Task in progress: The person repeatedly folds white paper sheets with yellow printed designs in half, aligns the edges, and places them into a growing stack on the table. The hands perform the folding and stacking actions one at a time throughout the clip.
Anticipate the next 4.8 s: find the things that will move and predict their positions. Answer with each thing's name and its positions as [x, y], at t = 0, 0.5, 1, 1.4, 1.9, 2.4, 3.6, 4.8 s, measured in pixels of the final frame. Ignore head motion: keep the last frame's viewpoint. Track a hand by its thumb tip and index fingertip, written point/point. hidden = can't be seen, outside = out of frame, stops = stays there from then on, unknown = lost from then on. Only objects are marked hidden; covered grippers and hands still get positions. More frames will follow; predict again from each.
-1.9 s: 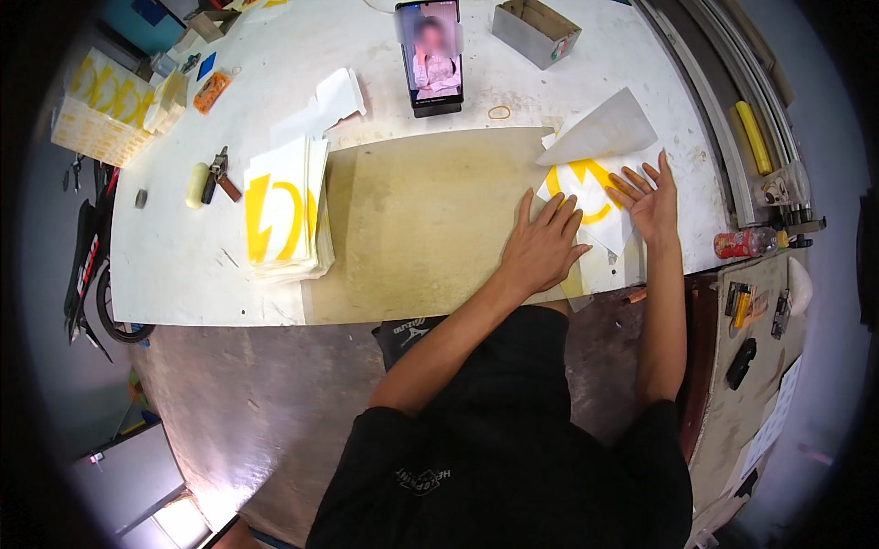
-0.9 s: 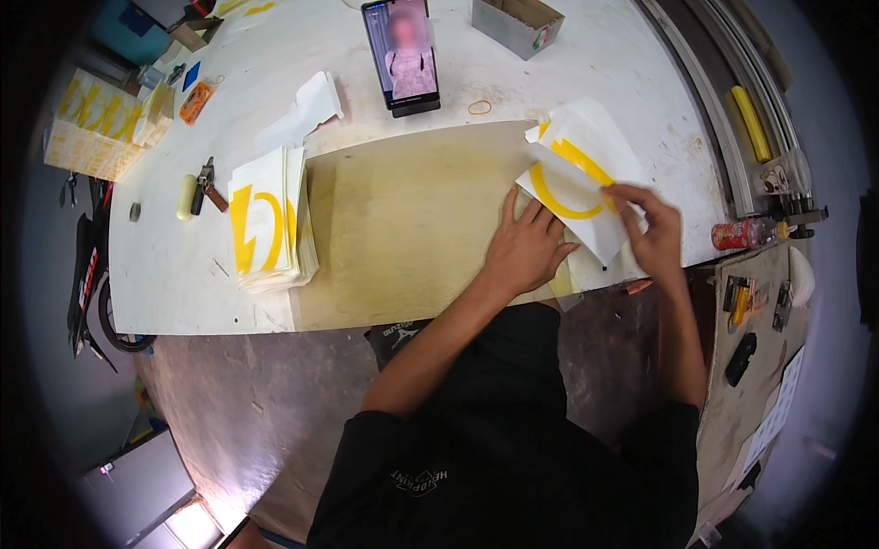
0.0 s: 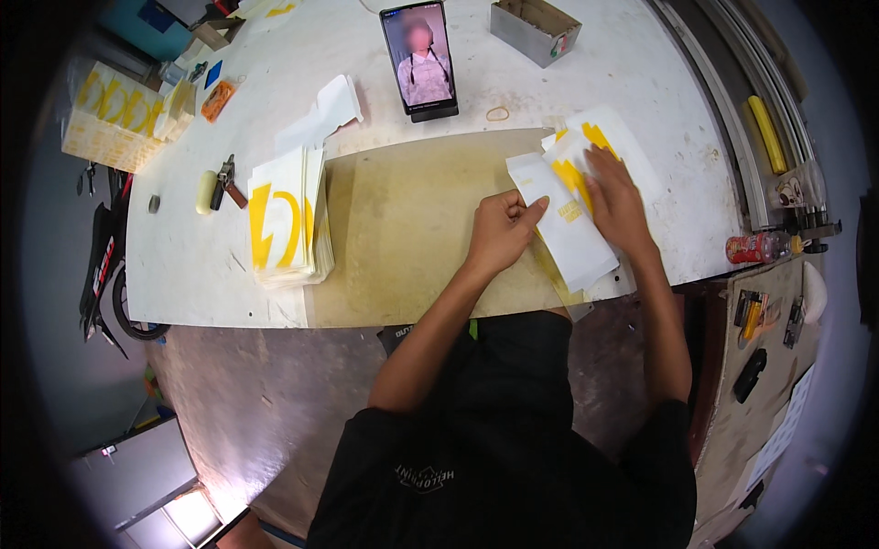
white paper sheet with yellow lightning logo: [593, 178] [595, 192] [593, 195] [590, 176] [490, 242] [476, 251] [474, 270] [480, 302]
white paper bag template with small yellow text: [560, 220] [525, 223] [509, 230] [467, 241] [414, 215] [405, 231] [408, 256] [405, 309]
left hand: [545, 201]/[545, 210] [494, 201]/[489, 220] [475, 204]/[468, 222] [425, 223]/[427, 243] [393, 243]/[399, 218] [412, 262]/[419, 254] [434, 300]/[431, 278] [438, 341]/[443, 301]
right hand: [588, 179]/[587, 155] [565, 194]/[570, 163] [564, 194]/[571, 163] [578, 187]/[582, 149] [540, 247]/[544, 232] [545, 246]/[549, 241] [537, 242]/[555, 212] [522, 277]/[536, 275]

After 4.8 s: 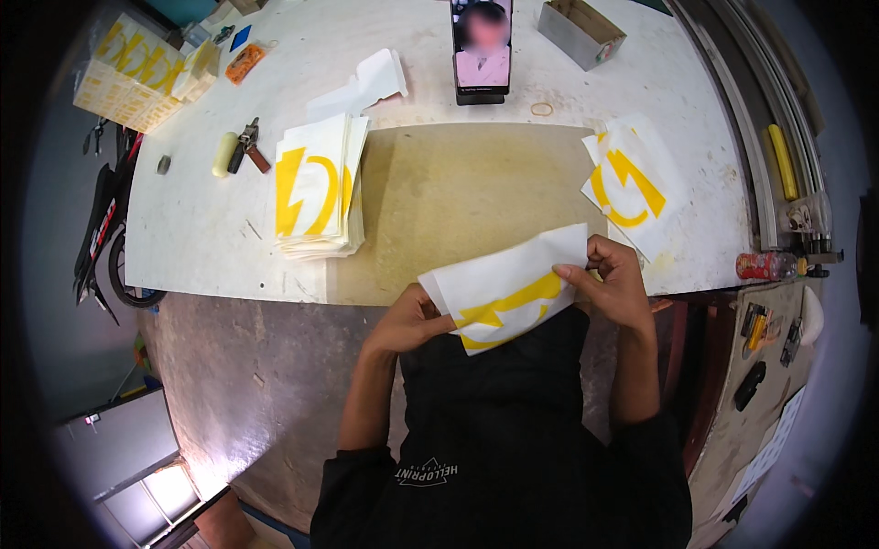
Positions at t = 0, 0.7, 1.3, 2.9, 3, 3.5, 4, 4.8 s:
white paper sheet with yellow lightning logo: [511, 290] [519, 307] [520, 305] [521, 300] [522, 300] [522, 296] [517, 284] [495, 252]
white paper bag template with small yellow text: [431, 291] hidden hidden hidden hidden hidden [436, 276] [421, 218]
left hand: [464, 327]/[471, 286] [476, 350]/[486, 316] [483, 345]/[493, 309] [474, 334]/[476, 320] [466, 320]/[468, 309] [461, 319]/[469, 299] [463, 285]/[461, 262] [450, 261]/[432, 237]
right hand: [557, 267]/[569, 267] [565, 286]/[579, 281] [561, 287]/[579, 282] [569, 306]/[578, 296] [574, 301]/[585, 291] [580, 291]/[588, 278] [575, 256]/[576, 252] [544, 246]/[536, 243]

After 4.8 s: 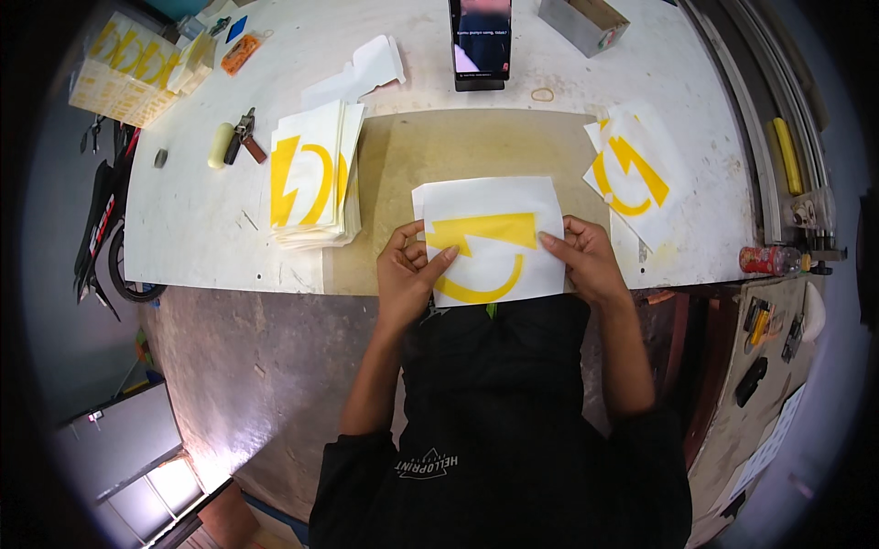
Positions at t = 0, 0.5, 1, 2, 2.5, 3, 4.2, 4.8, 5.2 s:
white paper sheet with yellow lightning logo: [494, 240] [491, 235] [493, 221] [492, 189] [484, 189] [482, 204] stops
white paper bag template with small yellow text: [419, 206] [416, 205] [416, 196] [417, 206] [418, 211] [416, 223] stops
left hand: [448, 250]/[430, 225] [442, 223]/[456, 230] [427, 192]/[456, 193] [453, 229]/[418, 181] [480, 250]/[486, 224] [479, 266]/[485, 246] [457, 299]/[445, 262] [449, 299]/[431, 258] [453, 301]/[439, 261]
right hand: [544, 234]/[536, 231] [538, 224]/[522, 226] [545, 180]/[517, 183] [534, 215]/[536, 205] [543, 223]/[556, 201] [507, 270]/[503, 251] [468, 291]/[461, 259] [472, 288]/[457, 255] [487, 291]/[475, 259]

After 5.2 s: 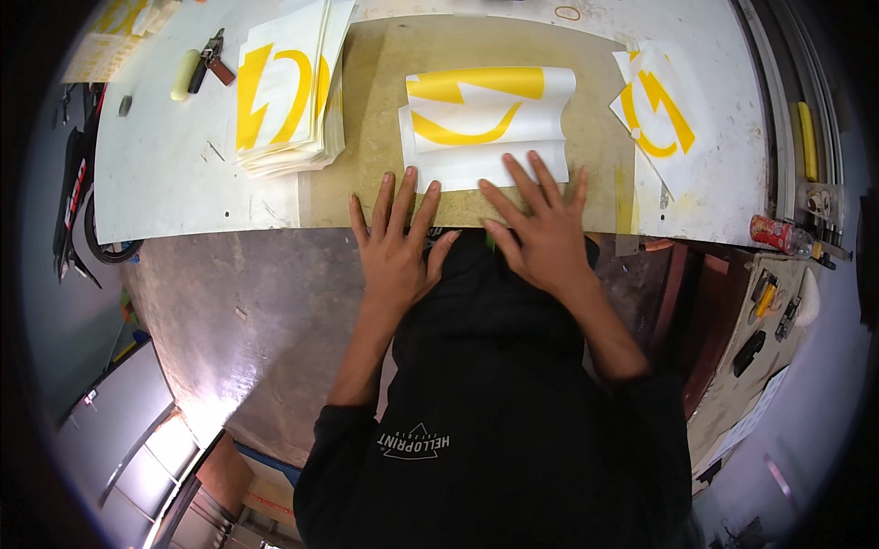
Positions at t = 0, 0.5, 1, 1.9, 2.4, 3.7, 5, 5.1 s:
white paper sheet with yellow lightning logo: [488, 125] [487, 122] [527, 139] stops
white paper bag template with small yellow text: [407, 141] [405, 140] [448, 147] [454, 147] [450, 148] hidden hidden hidden
left hand: [451, 233]/[438, 186] [451, 233]/[438, 186] [481, 242]/[470, 195] [480, 229]/[475, 201] [468, 227]/[468, 206] [452, 208]/[461, 78] [447, 209]/[459, 77] [445, 209]/[457, 77]
right hand: [492, 223]/[481, 185] [481, 226]/[477, 186] [472, 183]/[471, 144] [491, 144]/[480, 102] [487, 142]/[472, 99] [481, 149]/[481, 86] [471, 247]/[483, 192] [522, 243]/[541, 193]

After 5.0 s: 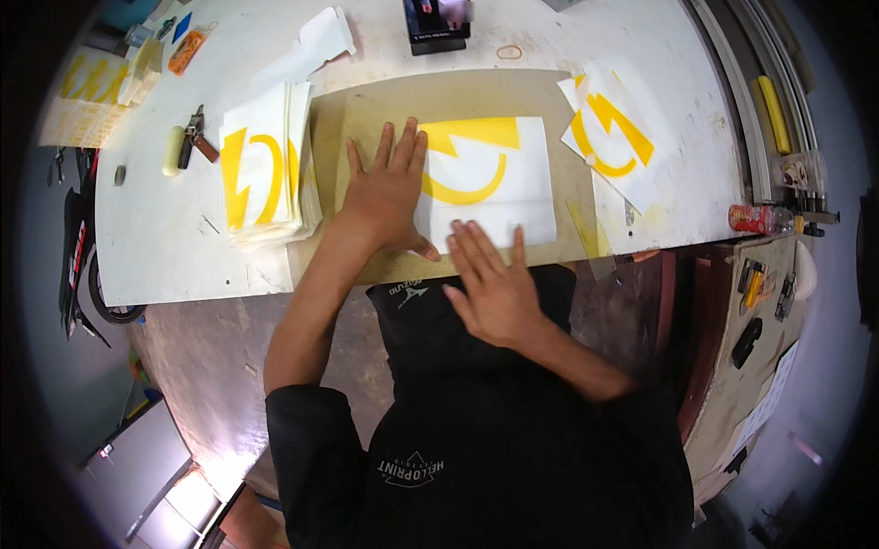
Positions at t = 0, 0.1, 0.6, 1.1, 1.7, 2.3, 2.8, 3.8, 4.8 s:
white paper bag template with small yellow text: hidden hidden hidden [407, 173] [407, 181] [408, 181] [409, 178] [410, 187] [410, 194]
left hand: [424, 260]/[418, 135] [422, 260]/[417, 135] [455, 240]/[428, 125] [454, 228]/[457, 200] [456, 251]/[460, 219] [455, 251]/[459, 220] [465, 229]/[466, 210] [422, 237]/[421, 220] [490, 258]/[490, 220]
right hand: [450, 292]/[454, 240] [497, 282]/[508, 232] [505, 228]/[502, 184] [502, 224]/[495, 197] [502, 251]/[501, 216] [503, 250]/[504, 218] [495, 233]/[491, 211] [549, 226]/[549, 208] [508, 255]/[522, 212]

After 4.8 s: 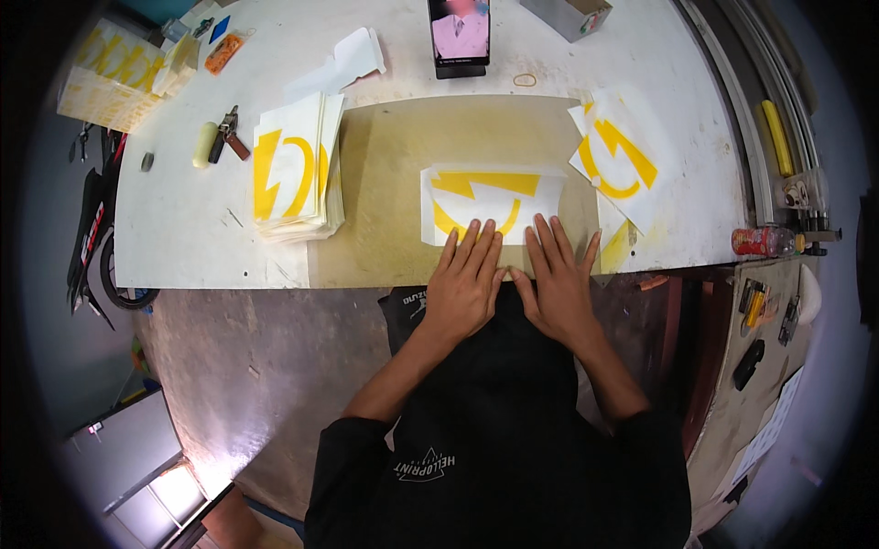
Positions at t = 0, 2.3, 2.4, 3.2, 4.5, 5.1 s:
left hand: [498, 271]/[499, 234] [488, 243]/[446, 188] [489, 245]/[446, 190] [455, 153]/[471, 144] [480, 257]/[488, 215] [473, 248]/[480, 204]
right hand: [515, 269]/[530, 228] [501, 200]/[504, 175] [517, 200]/[522, 176] [518, 206]/[499, 183] [511, 262]/[497, 243] [559, 282]/[564, 258]

